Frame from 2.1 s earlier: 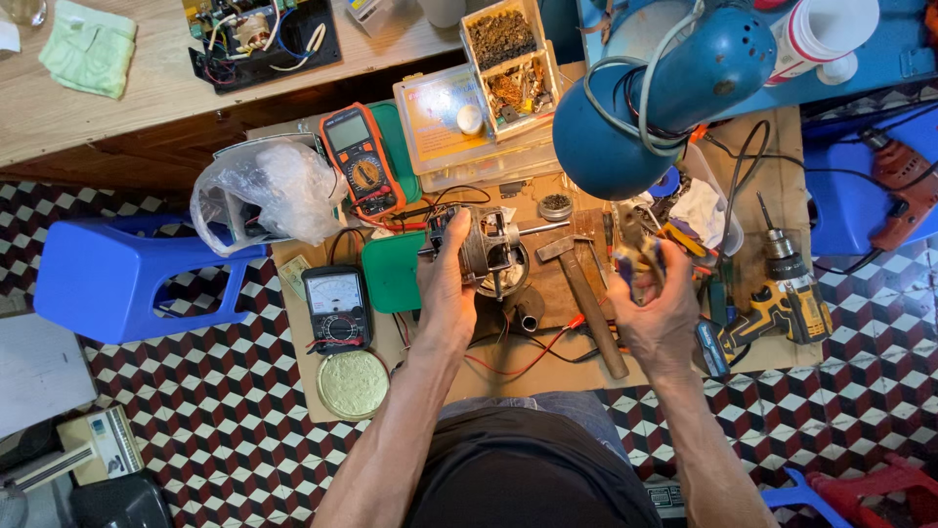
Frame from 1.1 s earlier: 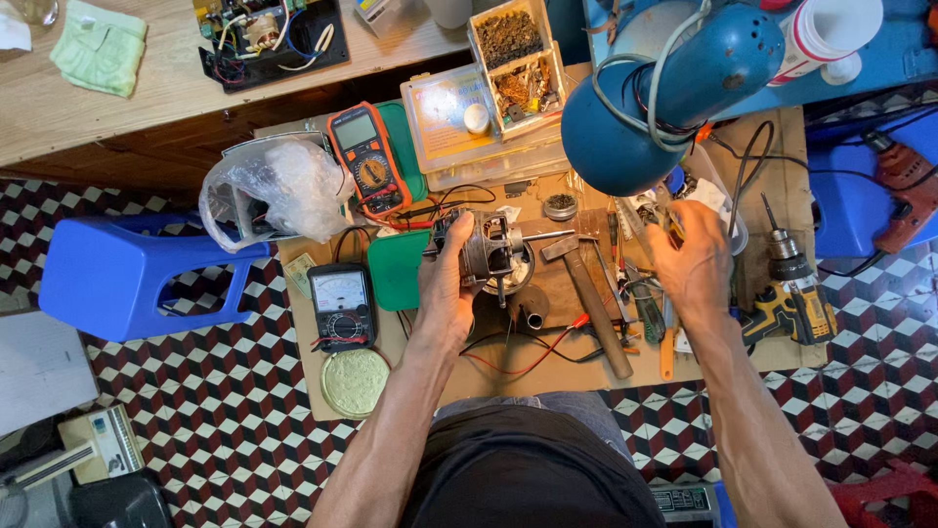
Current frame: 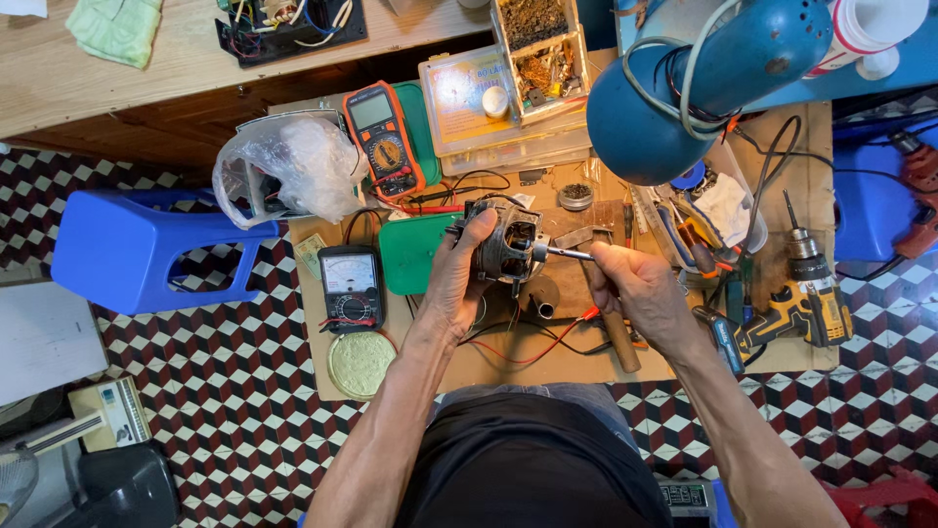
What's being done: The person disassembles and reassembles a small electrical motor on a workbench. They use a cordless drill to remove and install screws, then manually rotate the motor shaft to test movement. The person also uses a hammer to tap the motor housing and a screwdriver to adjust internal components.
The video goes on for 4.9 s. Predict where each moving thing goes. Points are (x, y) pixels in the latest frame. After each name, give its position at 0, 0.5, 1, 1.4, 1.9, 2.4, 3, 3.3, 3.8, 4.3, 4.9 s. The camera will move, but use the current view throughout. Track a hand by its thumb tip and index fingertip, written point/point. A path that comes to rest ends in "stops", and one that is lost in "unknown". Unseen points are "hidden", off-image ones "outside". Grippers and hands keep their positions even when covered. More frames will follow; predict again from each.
small metal electric motor: (504, 241) (506, 243) (510, 244) (511, 245) (511, 244) (516, 243) (523, 242) (521, 243) (514, 246) (464, 245) (499, 260)
left hand: (486, 219)/(492, 217) (488, 219)/(491, 215) (492, 222)/(494, 213) (499, 229)/(496, 212) (493, 228)/(484, 207) (506, 231)/(485, 207) (520, 237)/(488, 204) (516, 234)/(489, 208) (506, 236)/(480, 210) (498, 259)/(436, 218) (528, 281)/(490, 231)
right hand: (603, 248)/(598, 288) (600, 263)/(592, 290) (581, 276)/(583, 260) (596, 261)/(593, 296) (587, 281)/(589, 267) (599, 282)/(596, 286) (609, 264)/(594, 288) (614, 260)/(599, 282) (609, 261)/(594, 282) (598, 251)/(577, 257) (673, 422)/(666, 413)

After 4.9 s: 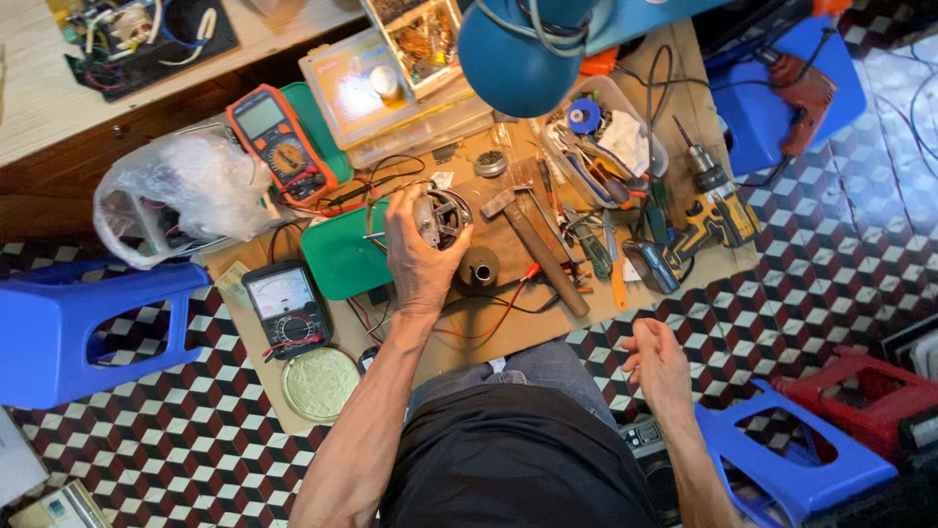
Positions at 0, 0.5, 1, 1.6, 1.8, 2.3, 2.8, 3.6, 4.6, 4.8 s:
small metal electric motor: (437, 220) (452, 232) (465, 202) (431, 205) stops
left hand: (469, 230)/(416, 188) (468, 258)/(434, 191) (491, 230)/(445, 165) (439, 252)/(374, 235) (410, 296)/(362, 292) (363, 249)/(331, 232) (325, 201)/(300, 180) (321, 359)/(319, 346) (463, 384)/(443, 369) (473, 390)/(452, 373)
right hand: (641, 326)/(634, 323) (603, 279)/(607, 271) (709, 187)/(708, 180) (672, 115)/(641, 121) (673, 113)/(642, 121) (513, 186)/(510, 120) (409, 117)/(428, 48) (465, 202)/(462, 185) (599, 289)/(595, 269) (571, 303)/(561, 272)

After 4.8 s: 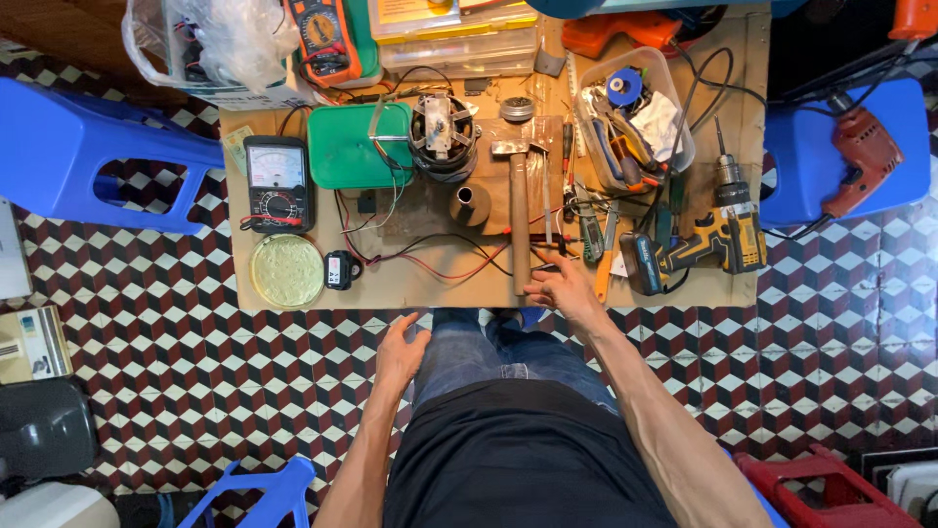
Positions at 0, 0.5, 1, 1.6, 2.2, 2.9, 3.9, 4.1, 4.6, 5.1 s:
crumpled white rag: (657, 125) (657, 125) (657, 112) (665, 123) (726, 122) (650, 119) (664, 43) (650, 60) hidden hidden
left hand: (427, 332)/(414, 312) (448, 295)/(437, 273) (516, 246)/(513, 214) (659, 118)/(669, 73) (718, 141)/(713, 104) (638, 98)/(632, 102) outside outside outside outside
right hand: (548, 286)/(550, 256) (587, 277)/(587, 264) (654, 148)/(655, 117) (661, 134)/(647, 127) (784, 61)/(720, 49) (715, 65)/(662, 58) (673, 29)/(677, 22) (647, 69)/(682, 29) (525, 120)/(536, 94) (476, 29)/(490, 10)

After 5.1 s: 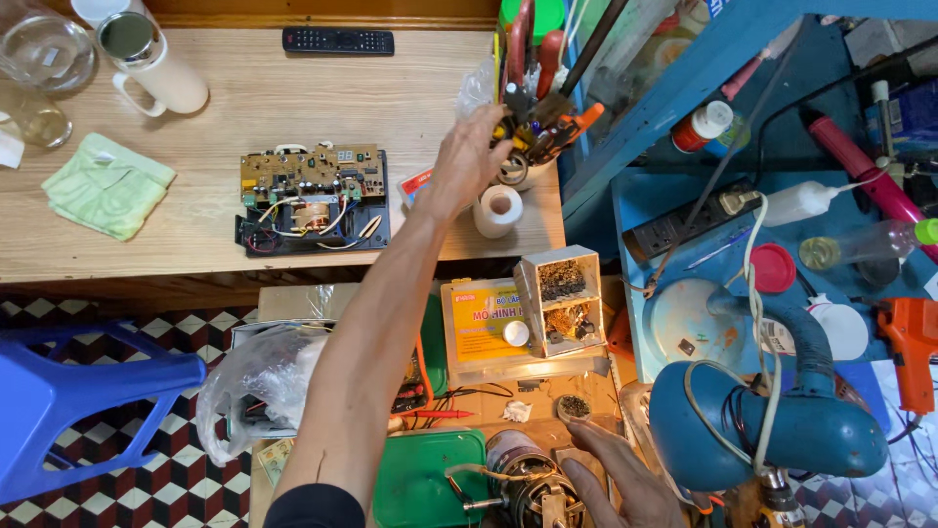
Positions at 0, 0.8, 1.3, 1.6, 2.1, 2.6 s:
left hand: (508, 146)/(504, 111) (557, 147)/(520, 114) (522, 145)/(497, 138) (509, 148)/(497, 98) (511, 125)/(521, 119) (538, 108)/(546, 60)
right hand: (570, 461)/(573, 421) (511, 483)/(522, 440) (522, 482)/(530, 438) (527, 485)/(541, 444) (545, 498)/(553, 454) outside/(576, 486)

